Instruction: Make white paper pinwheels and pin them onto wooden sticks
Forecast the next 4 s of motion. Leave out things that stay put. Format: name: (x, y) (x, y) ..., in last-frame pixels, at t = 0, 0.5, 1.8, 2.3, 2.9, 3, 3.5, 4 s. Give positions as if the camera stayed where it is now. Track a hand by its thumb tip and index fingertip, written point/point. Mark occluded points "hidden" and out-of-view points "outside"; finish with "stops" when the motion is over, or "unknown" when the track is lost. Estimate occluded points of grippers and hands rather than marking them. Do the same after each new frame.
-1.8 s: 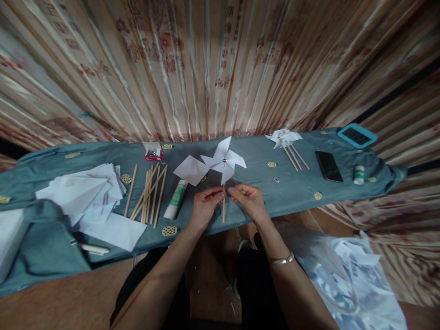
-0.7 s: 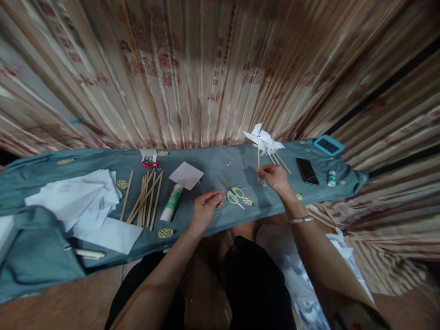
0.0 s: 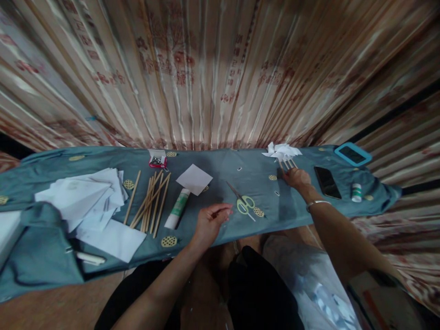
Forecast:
white paper square: (195, 179) (195, 179) (217, 191) (221, 195) (225, 214) (224, 215) (222, 216) (226, 219)
left hand: (233, 210)/(233, 208) (234, 214)/(234, 212) (211, 214)/(211, 212) (215, 212)/(203, 185) (221, 232)/(224, 229) (223, 235)/(225, 233) (213, 231)/(219, 226) (214, 225)/(216, 222)
right hand: (283, 175)/(288, 175) (279, 178)/(284, 174) (230, 198)/(231, 199) (233, 211)/(228, 208) (239, 224)/(235, 218) (236, 228)/(232, 222) (231, 233)/(228, 225) (239, 224)/(237, 223)

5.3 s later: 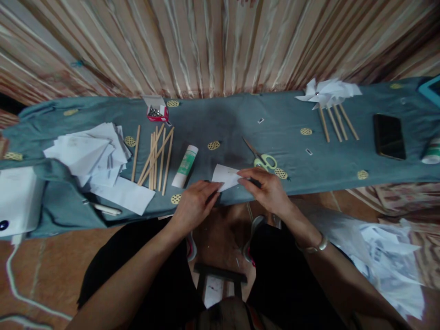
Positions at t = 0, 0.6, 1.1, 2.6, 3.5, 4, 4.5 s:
white paper square: (227, 177) (222, 174) (221, 174) (227, 172) (223, 178) (225, 177) (243, 162)
left hand: (219, 194)/(224, 187) (221, 204)/(230, 188) (225, 209)/(229, 187) (226, 208)/(228, 184) (204, 211)/(211, 199) (213, 196)/(216, 178) (227, 175)/(205, 144)
right hand: (240, 181)/(236, 179) (229, 172)/(229, 174) (228, 171)/(229, 173) (235, 194)/(225, 183) (251, 186)/(242, 177) (232, 182)/(234, 164) (249, 179)/(252, 174)

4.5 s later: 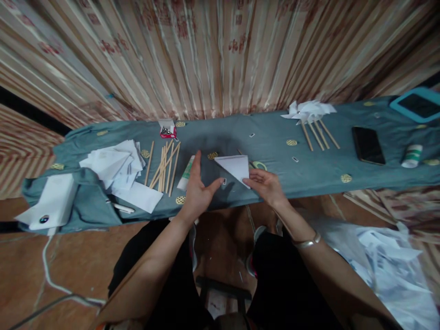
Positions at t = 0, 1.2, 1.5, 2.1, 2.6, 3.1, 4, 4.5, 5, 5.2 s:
white paper square: (236, 167) (238, 182) (234, 182) (223, 176) (219, 172) (221, 175) (221, 176) (224, 177) (231, 182) (234, 182)
scissors with light green handles: (254, 164) (254, 166) (251, 165) (254, 174) (253, 182) (250, 192) (249, 193) (249, 193) (253, 193) (256, 193)
left hand: (222, 177)/(204, 153) (243, 175)/(240, 174) (238, 175)/(236, 173) (228, 169)/(226, 168) (224, 166)/(223, 163) (225, 169)/(225, 167) (227, 169)/(226, 168) (231, 172)/(230, 171) (238, 175)/(237, 175) (242, 177)/(242, 176)
right hand: (241, 181)/(244, 177) (259, 170)/(263, 164) (254, 172)/(257, 164) (259, 178)/(259, 177) (257, 181)/(246, 182) (251, 201)/(239, 195) (246, 201)/(238, 195) (246, 201)/(237, 194) (249, 200)/(246, 200) (254, 199)/(252, 203)

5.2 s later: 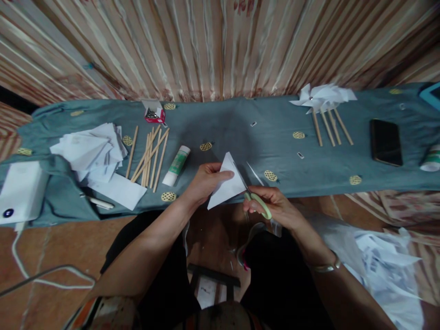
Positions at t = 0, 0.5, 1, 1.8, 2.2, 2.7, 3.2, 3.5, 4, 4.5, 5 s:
white paper square: (227, 182) (232, 180) (237, 183) (245, 183) (246, 185) (239, 178) (233, 170) (225, 168) (212, 163) (211, 162) (206, 158)
scissors with light green handles: (252, 196) (257, 195) (260, 194) (266, 191) (268, 189) (270, 178) (268, 161) (268, 156) (261, 156) stops
left hand: (236, 176)/(236, 175) (240, 175)/(240, 174) (247, 178)/(246, 178) (253, 178)/(252, 180) (256, 180)/(255, 183) (247, 170)/(245, 172) (232, 158)/(231, 165) (216, 157)/(220, 159) (210, 163)/(208, 155) (208, 162)/(206, 156) (199, 147)/(200, 149)
right hand: (247, 205)/(245, 206) (252, 204)/(250, 207) (252, 201)/(250, 204) (257, 197)/(257, 202) (259, 194)/(259, 200) (260, 179)/(263, 175) (267, 169)/(274, 162) (264, 166)/(271, 160) (263, 166)/(268, 161) (231, 169)/(233, 170) (214, 192)/(220, 199)

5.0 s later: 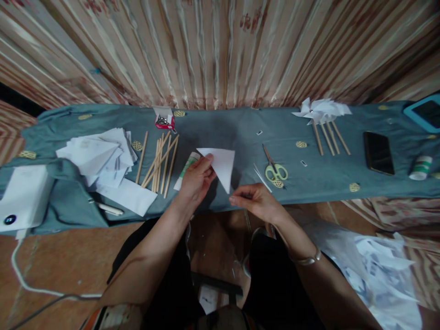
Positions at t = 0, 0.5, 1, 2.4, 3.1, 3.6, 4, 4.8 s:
white paper square: (221, 165) (240, 172) (246, 175) (234, 185) (229, 183) stops
left hand: (215, 154)/(214, 155) (226, 162)/(231, 163) (239, 178)/(237, 156) (227, 198)/(231, 197) (221, 196)/(226, 186) (222, 195)/(224, 188) (221, 195)/(223, 187) (230, 205)/(234, 187)
right hand: (229, 198)/(233, 205) (257, 172)/(251, 175) (251, 176)/(251, 179) (246, 202)/(238, 198) (236, 182)/(234, 183) (234, 178)/(234, 181) stops

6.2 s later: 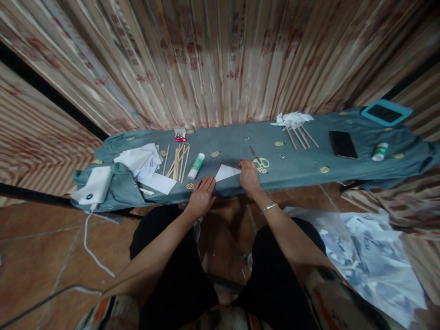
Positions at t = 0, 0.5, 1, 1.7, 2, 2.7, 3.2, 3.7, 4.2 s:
white paper square: (225, 171) (226, 171) (227, 170) (225, 172) (220, 170) (221, 163) (226, 166) (223, 166) (218, 160)
left hand: (213, 195)/(216, 181) (212, 196)/(216, 181) (212, 191)/(216, 183) (215, 182)/(218, 178) (212, 166)/(212, 161) (219, 167)/(217, 167) (222, 165)/(221, 167) (223, 169)/(221, 168) (219, 162)/(215, 162)
right hand: (244, 168)/(236, 166) (246, 171)/(237, 167) (245, 170)/(237, 166) (232, 174)/(230, 169) (230, 168)/(230, 169) (232, 158)/(234, 155) (229, 162)/(235, 154) (238, 156)/(238, 154) (256, 162)/(260, 159)

